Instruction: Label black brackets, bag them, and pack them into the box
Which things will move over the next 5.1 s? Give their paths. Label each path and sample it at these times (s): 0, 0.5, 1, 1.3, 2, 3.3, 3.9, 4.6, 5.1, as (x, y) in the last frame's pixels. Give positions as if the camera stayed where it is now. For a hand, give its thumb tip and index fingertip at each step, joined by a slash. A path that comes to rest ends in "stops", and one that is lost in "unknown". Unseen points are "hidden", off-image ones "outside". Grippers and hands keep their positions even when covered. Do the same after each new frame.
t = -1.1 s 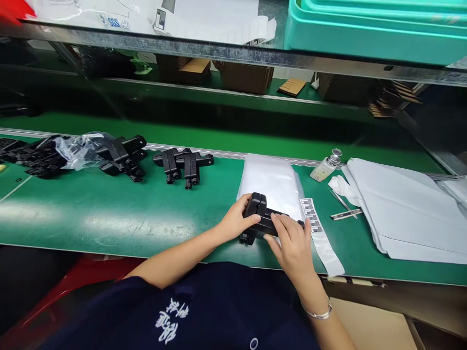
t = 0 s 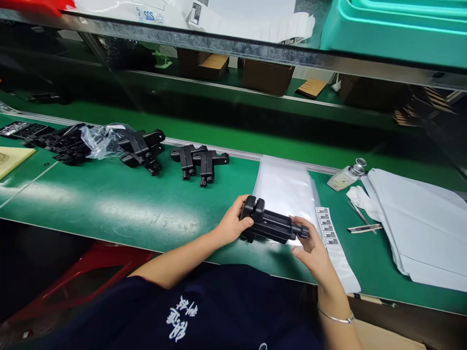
black clamp bracket with knobs: (269, 223) (273, 227) (259, 218) (259, 224) (265, 230) (255, 226) (256, 228) (260, 221) (256, 224)
left hand: (254, 221)/(255, 201) (257, 242)/(261, 208) (247, 225)/(247, 200) (241, 234)/(243, 205) (246, 246)/(251, 222) (244, 212)/(243, 201) (247, 208)/(247, 206) (249, 201)/(249, 205) (249, 202)/(249, 201)
right hand: (288, 243)/(292, 222) (282, 239)/(289, 219) (287, 238)/(294, 215) (289, 238)/(290, 229) (293, 238)/(298, 226) (287, 234)/(285, 225) (289, 232)/(287, 224) (299, 220)/(293, 218) (294, 226)/(292, 220)

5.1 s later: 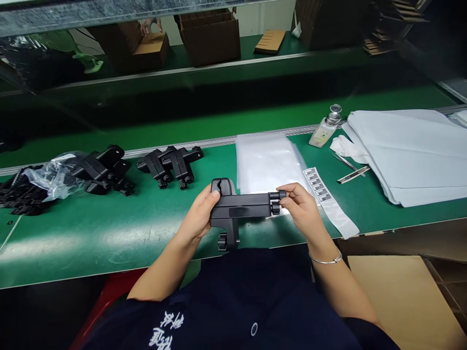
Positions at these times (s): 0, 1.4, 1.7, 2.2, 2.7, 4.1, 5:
left hand: (221, 190)/(228, 188) (219, 195)/(224, 190) (219, 193)/(223, 190) (220, 193)/(223, 190) (218, 195)/(222, 191) (217, 215)/(215, 191) (218, 216)/(220, 192)
right hand: (277, 197)/(276, 191) (276, 202)/(274, 194) (276, 202)/(271, 192) (275, 204)/(272, 195) (280, 203)/(274, 203) (278, 210)/(275, 202) (278, 209)/(274, 205)

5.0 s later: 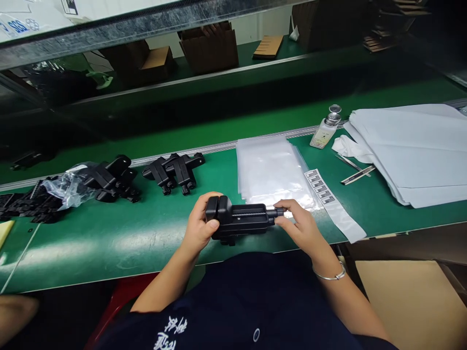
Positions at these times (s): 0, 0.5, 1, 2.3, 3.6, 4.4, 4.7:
black clamp bracket with knobs: (239, 218) (238, 218) (238, 219) (235, 221) (238, 215) (234, 218) (229, 218)
left hand: (217, 221)/(219, 198) (218, 210)/(222, 195) (219, 200)/(224, 196) (219, 200)/(223, 197) (220, 197)/(225, 196) (214, 220)/(219, 201) (201, 223)/(210, 198)
right hand: (277, 214)/(274, 209) (277, 214)/(273, 210) (276, 214)/(273, 206) (273, 216)/(271, 208) (269, 209)/(268, 198) (269, 215)/(265, 209) (269, 216)/(266, 205)

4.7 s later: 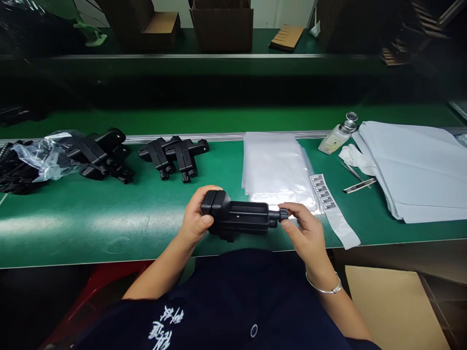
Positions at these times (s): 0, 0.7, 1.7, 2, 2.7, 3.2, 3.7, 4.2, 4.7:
left hand: (211, 217)/(219, 191) (216, 211)/(222, 191) (218, 206)/(225, 192) (218, 210)/(224, 192) (217, 198)/(222, 190) stops
right hand: (281, 218)/(278, 206) (282, 215)/(276, 210) (281, 218)/(278, 207) (282, 219)/(277, 210) (274, 215)/(272, 206) (279, 214)/(280, 224) (278, 211)/(275, 213) (276, 212)/(273, 203) (274, 213)/(271, 203)

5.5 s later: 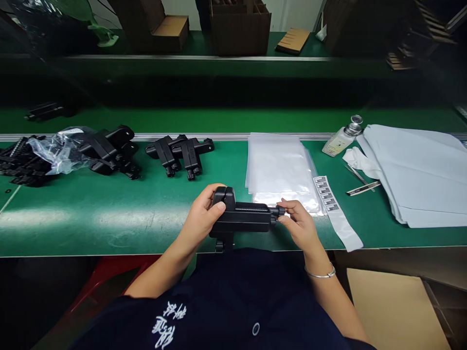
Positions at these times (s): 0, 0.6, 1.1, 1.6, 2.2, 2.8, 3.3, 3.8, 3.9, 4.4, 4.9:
black clamp bracket with knobs: (242, 217) (241, 217) (241, 216) (242, 215) (241, 207) (242, 203) (247, 199) (225, 199) (220, 200) (196, 203) (180, 205)
left hand: (227, 200)/(228, 193) (229, 197)/(230, 193) (228, 195)/(230, 192) (228, 193)/(230, 190) (223, 185)/(227, 189) (218, 200)/(219, 179) (228, 196)/(231, 176) (204, 209)/(200, 170) (200, 214)/(194, 174) (178, 215)/(180, 179) (147, 199)/(170, 192)
right hand: (277, 215)/(276, 206) (277, 215)/(276, 206) (278, 215)/(277, 206) (281, 212)/(278, 203) (284, 208)/(279, 195) (262, 221)/(251, 206) (262, 207)/(259, 197) (269, 199)/(265, 186) (264, 199)/(260, 187) (235, 201)/(231, 188) (217, 189)/(221, 187)

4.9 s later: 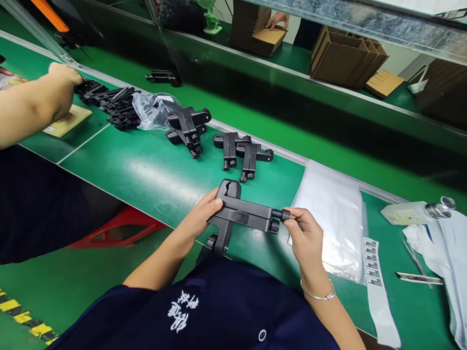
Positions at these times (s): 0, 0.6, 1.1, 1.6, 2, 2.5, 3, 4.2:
black clamp bracket with knobs: (242, 214) (240, 211) (243, 216) (240, 217) (239, 218) (259, 224) (277, 232) (314, 256)
left hand: (224, 199)/(234, 194) (223, 196)/(233, 196) (227, 203)/(234, 185) (217, 220)/(228, 182) (216, 229)/(225, 186) (247, 214)/(247, 199) (264, 217)/(263, 209) (312, 242)/(299, 224)
right hand: (284, 217)/(282, 212) (280, 212)/(276, 213) (282, 219)/(279, 214) (276, 237)/(280, 223) (277, 236)/(280, 223) (303, 221)/(295, 215) (324, 235)/(313, 231) (362, 272)/(344, 260)

